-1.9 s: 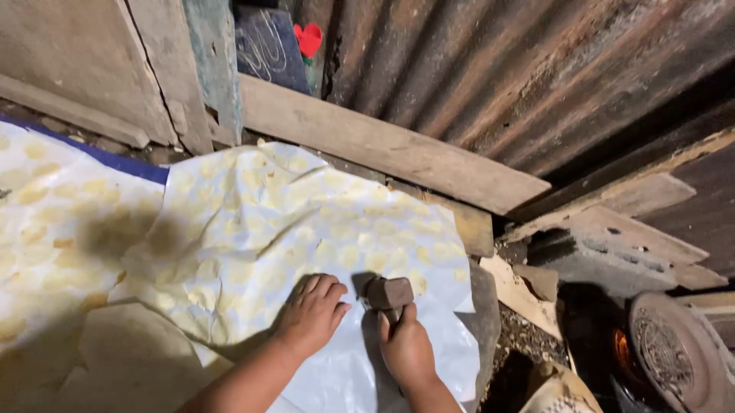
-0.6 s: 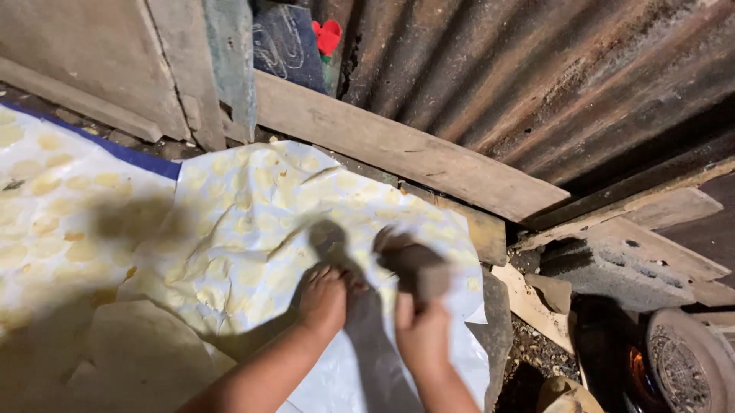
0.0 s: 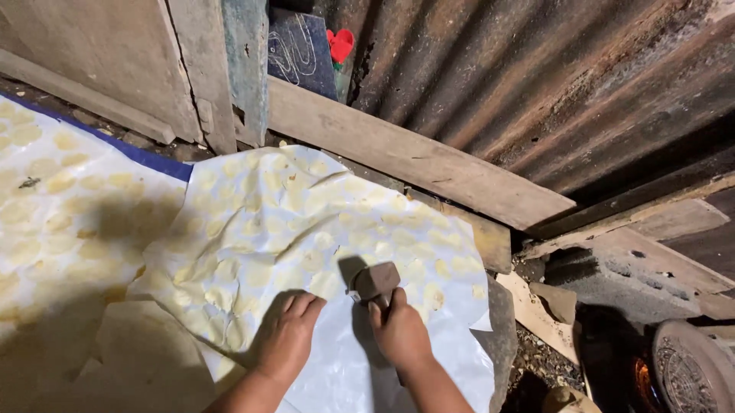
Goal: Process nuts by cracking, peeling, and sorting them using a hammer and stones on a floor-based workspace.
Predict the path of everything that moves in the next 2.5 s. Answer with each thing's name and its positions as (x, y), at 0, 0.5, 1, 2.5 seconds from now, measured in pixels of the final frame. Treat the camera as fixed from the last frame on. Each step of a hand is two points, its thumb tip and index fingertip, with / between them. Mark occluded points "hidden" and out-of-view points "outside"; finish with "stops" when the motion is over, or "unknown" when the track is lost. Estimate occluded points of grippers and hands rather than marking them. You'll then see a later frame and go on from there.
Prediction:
short-handled metal hammer: (379, 291) (438, 273) (385, 292) (351, 295)
left hand: (311, 317)/(322, 300) (360, 294)/(363, 274) (306, 323)/(305, 311) (303, 306)/(303, 281)
right hand: (375, 306)/(396, 298) (425, 284)/(433, 291) (380, 304)/(398, 304) (350, 318)/(369, 311)

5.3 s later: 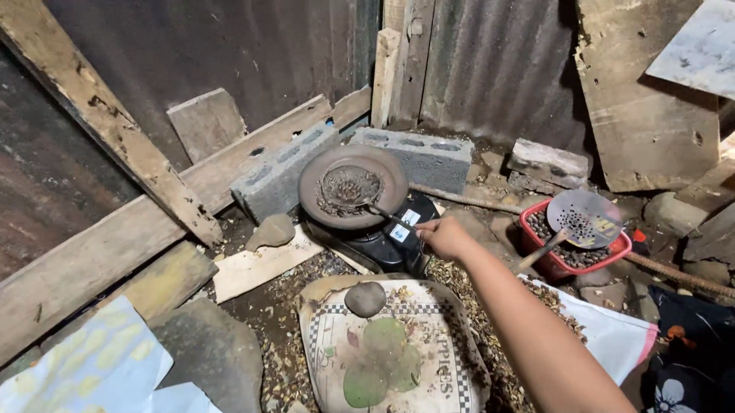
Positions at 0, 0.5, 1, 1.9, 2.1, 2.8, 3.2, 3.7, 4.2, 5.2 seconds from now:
wire strainer with long metal handle: (379, 210) (398, 203) (398, 210) (449, 319) (484, 295) (497, 302) stops
perforated skimmer with wooden handle: (568, 231) (568, 231) (568, 231) (568, 231) (568, 231) (584, 216) (411, 157) (385, 172) (372, 191) (378, 177)
right hand: (420, 233)/(416, 231) (434, 235)/(431, 229) (436, 242)/(433, 235) outside/(530, 385) (558, 400)/(554, 372) (542, 255)/(543, 256) (456, 210)/(447, 187) (429, 211)/(424, 196) (407, 225)/(400, 221) (419, 221)/(416, 209)

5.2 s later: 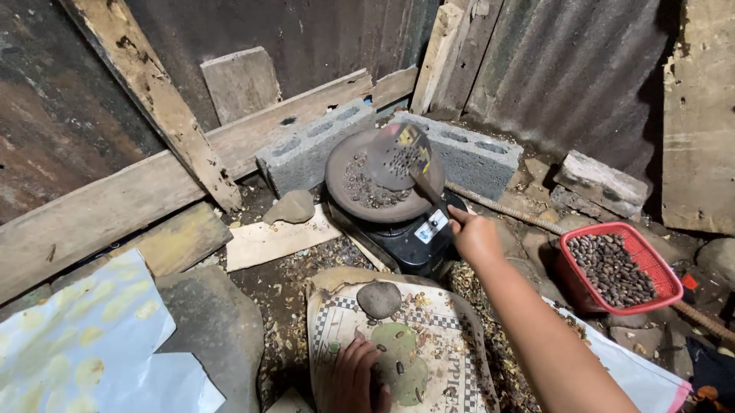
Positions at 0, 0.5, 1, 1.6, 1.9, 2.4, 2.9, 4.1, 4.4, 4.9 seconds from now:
round gray stone: (378, 298) (379, 298) (455, 368) (436, 361) (419, 352) (413, 321) (396, 360) (411, 339) (395, 345) (391, 352)
left hand: (385, 384)/(375, 353) (373, 370)/(365, 344) (405, 373)/(407, 363) (383, 359)/(380, 343) (380, 357)/(380, 345) (382, 361)/(381, 348) (385, 370)/(380, 347) (374, 354)/(374, 335) stops
right hand: (451, 227)/(449, 213) (383, 320)/(371, 294) (454, 380)/(464, 350) (435, 372)/(440, 347) (422, 365)/(422, 330) (412, 330)/(419, 302) (403, 372)/(401, 340) (410, 349)/(415, 322) (408, 367)/(403, 341) (395, 365)/(393, 334)

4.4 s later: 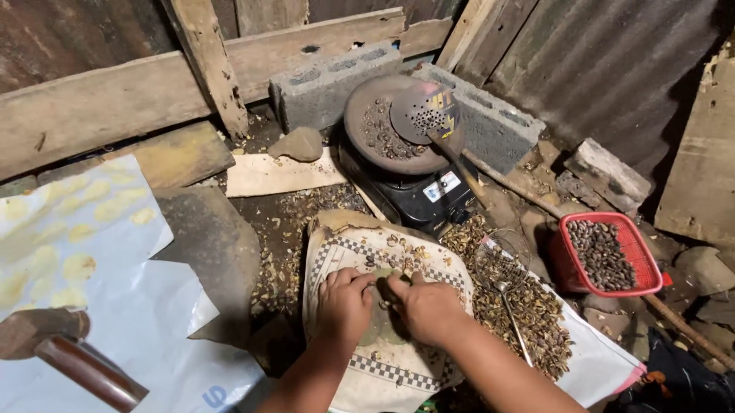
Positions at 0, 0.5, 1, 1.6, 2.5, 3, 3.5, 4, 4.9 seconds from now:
round gray stone: (388, 289) (385, 294) (397, 279) (392, 283) (382, 276) (412, 281) (401, 282) (396, 287) (396, 279)
left hand: (367, 293)/(370, 278) (368, 295)/(369, 279) (370, 291)/(368, 281) (359, 288)/(366, 278) (364, 293)/(361, 280) (388, 298)/(384, 286) (379, 315)/(363, 280) (358, 296)/(357, 277) (370, 315)/(362, 287)
right hand: (398, 311)/(396, 287) (387, 307)/(389, 279) (396, 285)/(406, 268) (397, 302)/(393, 276) (383, 289)/(388, 265) (410, 289)/(421, 268) (399, 293)/(407, 270) (398, 302)/(401, 272) (393, 294)/(401, 266)

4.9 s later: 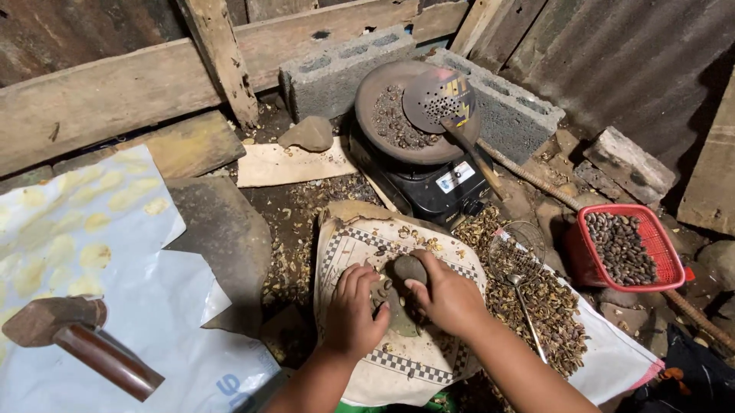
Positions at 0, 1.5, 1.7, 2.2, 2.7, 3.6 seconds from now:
round gray stone: (410, 270) (406, 274) (389, 294) (406, 279) (398, 285) (441, 280)
left hand: (383, 306)/(375, 278) (372, 301)/(372, 290) (364, 301)/(367, 272) (385, 308)/(379, 283) (379, 308)/(376, 276) (368, 296)/(371, 272)
right hand: (406, 285)/(415, 257) (405, 283)/(410, 257) (397, 306)/(399, 276) (406, 292)/(410, 258) (398, 295)/(404, 274) (439, 308)/(433, 266)

